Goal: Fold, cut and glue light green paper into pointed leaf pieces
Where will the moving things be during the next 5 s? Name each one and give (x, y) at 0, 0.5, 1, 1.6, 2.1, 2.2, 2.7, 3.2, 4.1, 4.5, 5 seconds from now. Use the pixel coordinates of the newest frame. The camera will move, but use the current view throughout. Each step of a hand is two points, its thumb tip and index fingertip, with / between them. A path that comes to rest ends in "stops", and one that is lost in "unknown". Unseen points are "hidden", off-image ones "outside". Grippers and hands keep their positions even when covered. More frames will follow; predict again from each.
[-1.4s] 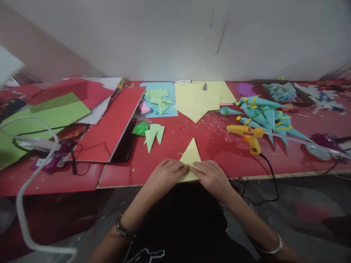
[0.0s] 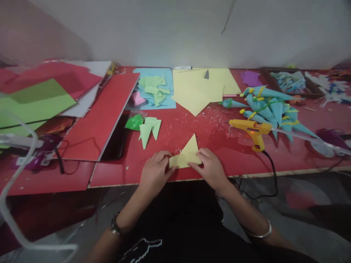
folded yellow paper: (187, 155) (188, 154) (187, 155) (185, 155) (187, 155) (187, 155) (187, 156) (184, 151) (192, 149) (192, 152) (192, 158)
left hand: (175, 165)/(171, 165) (167, 165)/(179, 154) (158, 173)/(179, 168) (156, 175)/(173, 169) (153, 176)/(170, 170) (151, 175)/(169, 170) (153, 174)/(168, 171) (175, 171)/(176, 158) (178, 149)/(173, 155) (178, 146)/(177, 148) (161, 139)/(162, 147)
right hand: (188, 161)/(195, 164) (188, 160)/(196, 164) (189, 159)/(194, 156) (190, 175)/(179, 168) (203, 175)/(194, 166) (205, 175)/(196, 165) (206, 171)/(200, 166) (194, 158)/(190, 159) (213, 133)/(209, 139) (193, 146)/(192, 149) (195, 146)/(198, 153)

